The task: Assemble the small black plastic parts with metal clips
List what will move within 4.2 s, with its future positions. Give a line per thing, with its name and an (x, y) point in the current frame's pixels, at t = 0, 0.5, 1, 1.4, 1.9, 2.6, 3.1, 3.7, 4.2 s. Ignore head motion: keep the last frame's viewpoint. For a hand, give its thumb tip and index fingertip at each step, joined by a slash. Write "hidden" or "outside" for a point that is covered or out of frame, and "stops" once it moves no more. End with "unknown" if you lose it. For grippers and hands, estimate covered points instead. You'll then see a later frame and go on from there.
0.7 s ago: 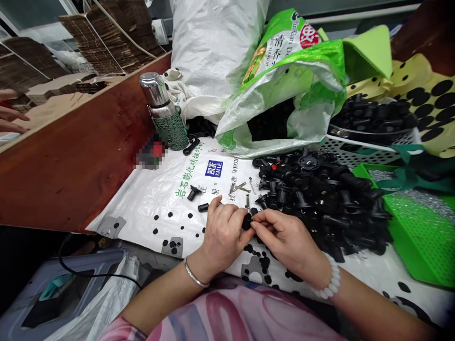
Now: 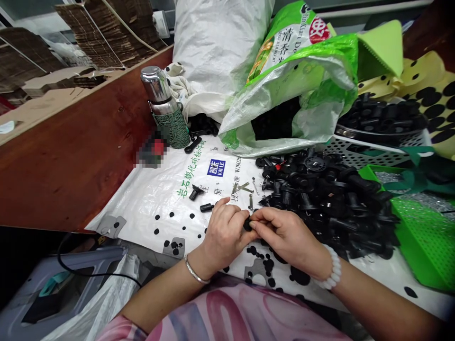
black round plastic disc: (248, 224) (247, 230) (246, 233) (254, 227) (256, 224) (253, 245) (253, 246) (252, 238) (253, 228)
short black plastic tube: (206, 207) (206, 207) (206, 207) (206, 207) (225, 221) (234, 240) (240, 240) (243, 238) (241, 228)
thin metal screw: hidden hidden hidden (243, 228) (264, 225) (246, 241) (261, 246) (260, 238) hidden
left hand: (261, 229)/(251, 216) (261, 237)/(249, 219) (241, 247)/(251, 223) (207, 214)/(207, 200) (224, 226)/(228, 215) (236, 241)/(245, 232) (239, 238)/(248, 234) (243, 235)/(250, 231) (244, 232)/(250, 223)
right hand: (254, 222)/(254, 229) (254, 225)/(252, 230) (254, 230)/(252, 233) (261, 228)/(261, 229) (270, 229)/(266, 227) (267, 251)/(258, 250) (260, 263)/(253, 235) (256, 247)/(252, 228) (255, 228)/(246, 217)

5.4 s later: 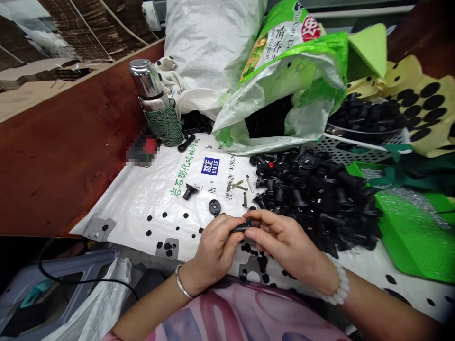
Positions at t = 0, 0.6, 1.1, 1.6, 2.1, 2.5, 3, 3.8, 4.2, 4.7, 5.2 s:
black round plastic disc: (249, 225) (241, 233) hidden hidden hidden hidden hidden hidden hidden hidden hidden
black round plastic disc: (215, 207) (215, 207) (215, 207) (215, 207) (215, 207) (215, 207) (215, 207) (216, 203) (205, 193) (226, 207) (228, 212)
left hand: (240, 235)/(247, 222) (227, 230)/(237, 212) (202, 208)/(203, 197) (209, 214)/(211, 206) (211, 215)/(212, 207) (215, 218)/(215, 208) (221, 224)/(222, 214) (222, 205)/(219, 193) (213, 189)/(216, 187) (222, 201)/(234, 196) (226, 209)/(233, 200)
right hand: (248, 227)/(242, 222) (238, 232)/(227, 232) (293, 193)/(301, 180) (250, 200)/(252, 199) (242, 192)/(246, 199) (243, 193)/(244, 200) (245, 194)/(244, 199) (251, 201)/(243, 202) (260, 209)/(255, 207) (258, 211)/(254, 206) (251, 217)/(247, 215)

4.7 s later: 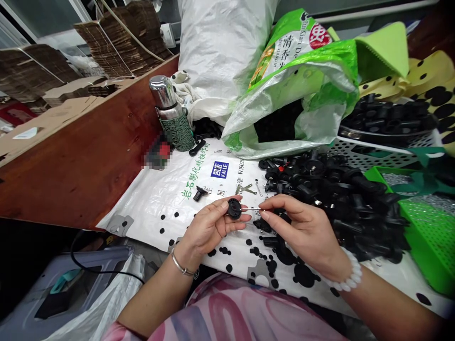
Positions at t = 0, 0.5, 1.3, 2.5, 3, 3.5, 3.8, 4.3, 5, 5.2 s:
black round plastic disc: (234, 208) (235, 214) (242, 224) (242, 228) (242, 229) (240, 230) (241, 230) (243, 231) (249, 216) (262, 211)
thin metal screw: (251, 209) (247, 215) (240, 222) hidden hidden hidden hidden hidden (238, 215) (239, 217)
left hand: (230, 203)/(242, 198) (234, 210)/(241, 202) (241, 226)/(243, 211) (237, 229)/(245, 237) (237, 230)/(247, 235) (237, 230)/(248, 234) (237, 229)/(246, 233) (237, 230)/(247, 232) (238, 224)/(240, 209) (232, 231)/(227, 213)
right hand: (264, 213)/(261, 208) (258, 218)/(254, 217) (252, 225)/(248, 226) (245, 240)/(238, 217) (243, 241)/(237, 222) (239, 241)/(237, 221) (244, 243)/(237, 218) (250, 230)/(244, 230) (257, 217)/(253, 216) (271, 211)/(268, 210)

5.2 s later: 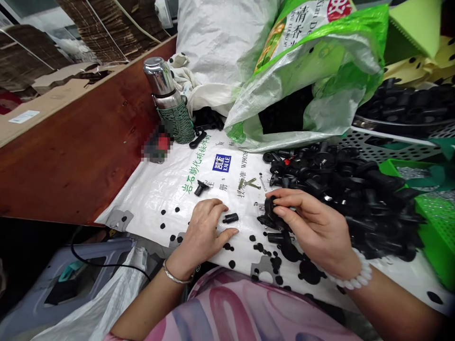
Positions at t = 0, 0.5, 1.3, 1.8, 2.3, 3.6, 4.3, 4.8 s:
black round plastic disc: (269, 208) (256, 220) (252, 233) (265, 285) (287, 306) (288, 284) (274, 264) (266, 245)
short black plastic tube: (230, 218) (236, 219) (240, 231) (251, 281) (272, 302) (275, 280) hidden hidden
left hand: (236, 228)/(230, 209) (238, 223)/(235, 213) (240, 235)/(251, 222) (257, 289)/(264, 290) (280, 315)/(280, 312) (278, 288)/(284, 286) (270, 271)/(273, 262) (260, 252)/(267, 239)
right hand: (279, 208)/(275, 207) (263, 220)/(259, 218) (261, 235)/(254, 234) (282, 296)/(265, 275) (301, 338)/(302, 319) (296, 304)/(279, 268) (282, 277)/(271, 248) (266, 250)/(259, 234)

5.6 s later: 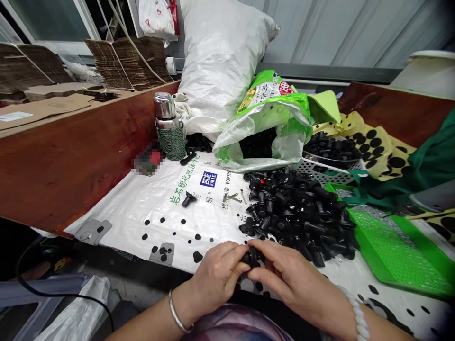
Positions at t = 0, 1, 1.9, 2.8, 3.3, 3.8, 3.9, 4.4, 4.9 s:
black round plastic disc: (252, 258) (245, 241) (246, 269) (248, 250) (250, 248) (250, 254) (251, 254) (250, 259) (249, 259)
short black plastic tube: (245, 258) hidden (239, 267) (240, 252) (239, 251) (240, 254) (240, 254) (240, 260) (238, 259)
left hand: (245, 263)/(252, 251) (238, 250)/(246, 235) (242, 273)/(238, 284) (242, 259)/(242, 268) (242, 257)/(245, 265) (243, 261)/(245, 269) (243, 260)/(244, 269) (244, 267)/(242, 276) (244, 266)/(248, 269)
right hand: (252, 265)/(244, 250) (240, 243)/(243, 253) (256, 271)/(235, 248) (255, 262)/(241, 236) (250, 264)/(244, 236) (268, 262)/(238, 235) (266, 266)/(239, 231) (263, 270)/(236, 241) (253, 277)/(240, 241)

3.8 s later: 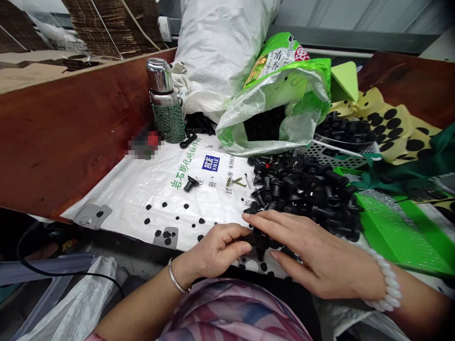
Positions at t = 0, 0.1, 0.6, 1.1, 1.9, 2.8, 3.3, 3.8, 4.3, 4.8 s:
left hand: (252, 245)/(252, 253) (251, 244)/(251, 252) (253, 251)/(250, 259) (253, 250)/(255, 252) (251, 247)/(251, 255) (248, 244)/(250, 237) (246, 239)/(249, 245) (244, 235)/(252, 236) (246, 233)/(255, 238) (252, 233)/(255, 251)
right hand: (278, 247)/(248, 220) (277, 251)/(249, 216) (274, 255)/(246, 226) (264, 262)/(249, 227) (268, 248)/(242, 229) (264, 251)/(253, 228) (265, 252)/(251, 229) (269, 252)/(253, 228) (270, 259)/(256, 217) (269, 254)/(258, 229)

